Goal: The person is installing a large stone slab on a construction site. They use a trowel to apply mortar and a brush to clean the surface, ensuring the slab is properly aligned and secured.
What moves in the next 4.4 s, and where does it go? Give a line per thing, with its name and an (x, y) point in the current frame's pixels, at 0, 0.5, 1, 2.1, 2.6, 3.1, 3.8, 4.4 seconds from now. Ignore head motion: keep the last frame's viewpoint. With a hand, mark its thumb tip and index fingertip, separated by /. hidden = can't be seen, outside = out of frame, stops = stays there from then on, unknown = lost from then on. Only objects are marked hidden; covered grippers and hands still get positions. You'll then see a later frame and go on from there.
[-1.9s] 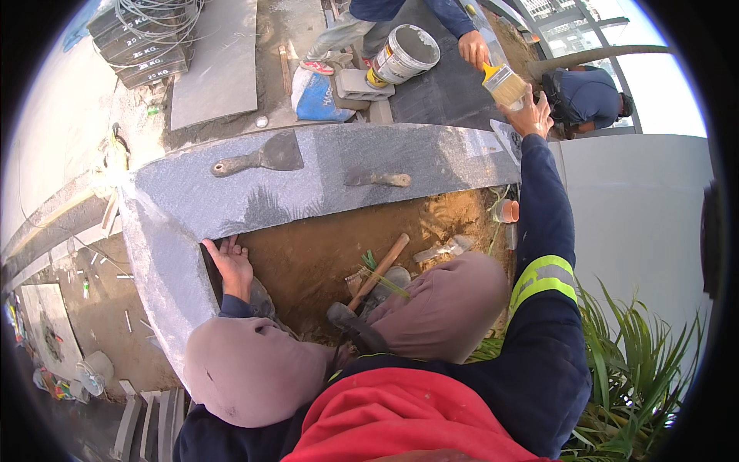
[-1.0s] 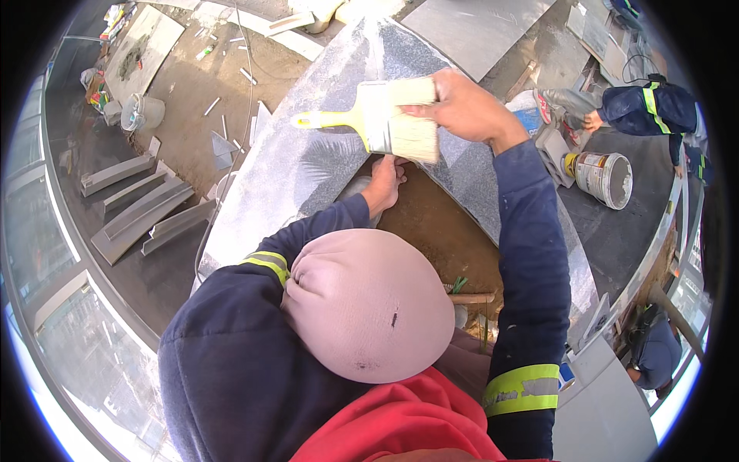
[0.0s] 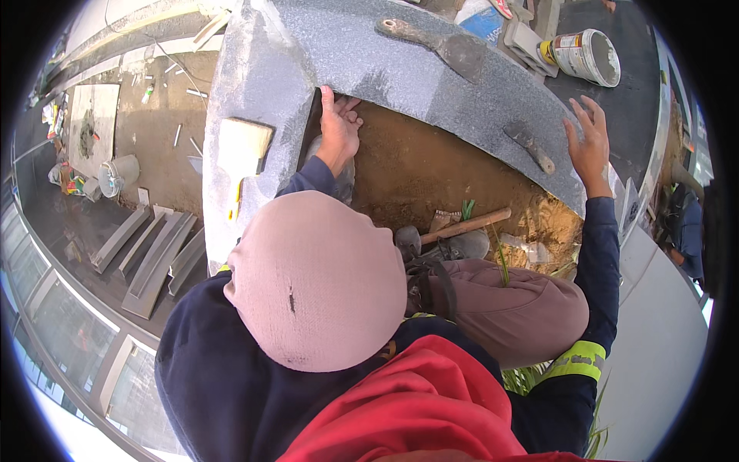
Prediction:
left hand: (321, 89)/(349, 97) (324, 89)/(349, 99) (324, 88)/(352, 96) (313, 87)/(341, 98) (312, 88)/(343, 98) (314, 88)/(343, 98) (303, 86)/(331, 96) (293, 80)/(325, 91)
right hand: (568, 118)/(573, 98) (568, 114)/(575, 97) (560, 110)/(566, 92) (561, 117)/(568, 102) (544, 134)/(550, 119) (561, 130)/(568, 116) (538, 183)/(559, 167) (563, 217)/(577, 217)

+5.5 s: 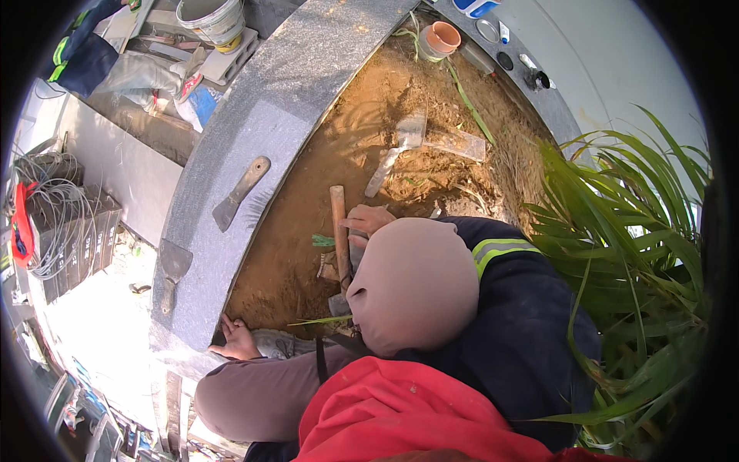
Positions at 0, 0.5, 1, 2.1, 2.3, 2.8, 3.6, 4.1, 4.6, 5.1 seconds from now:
right hand: (355, 240)/(343, 224) (358, 238)/(347, 224) (358, 237)/(347, 224) (359, 231)/(345, 219) stops

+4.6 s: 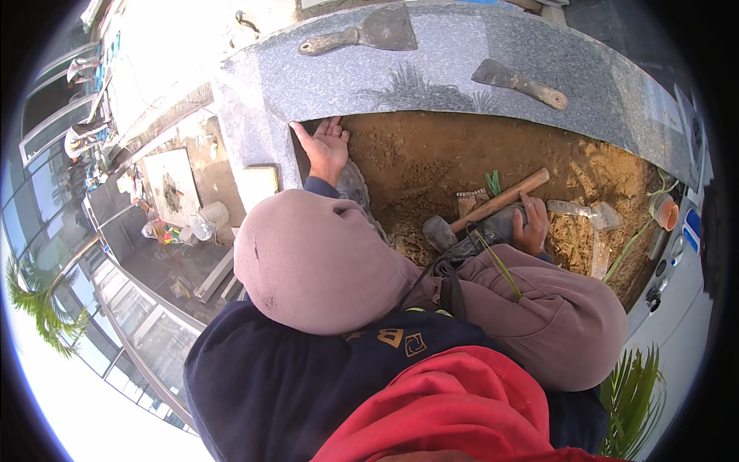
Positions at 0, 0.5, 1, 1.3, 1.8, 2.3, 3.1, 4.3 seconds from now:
left hand: (288, 125)/(330, 120) (288, 125)/(330, 120) (289, 129)/(329, 123) (296, 122)/(339, 114) (301, 120)/(344, 111) (301, 124)/(342, 114) (306, 118)/(345, 111) (305, 118)/(346, 110)
right hand: (519, 211)/(523, 193) (518, 211)/(522, 193) (521, 209)/(525, 190) (520, 210)/(524, 192) (538, 189)/(544, 168) (505, 140)/(456, 116) (426, 147)/(397, 112) (432, 142)/(405, 109)

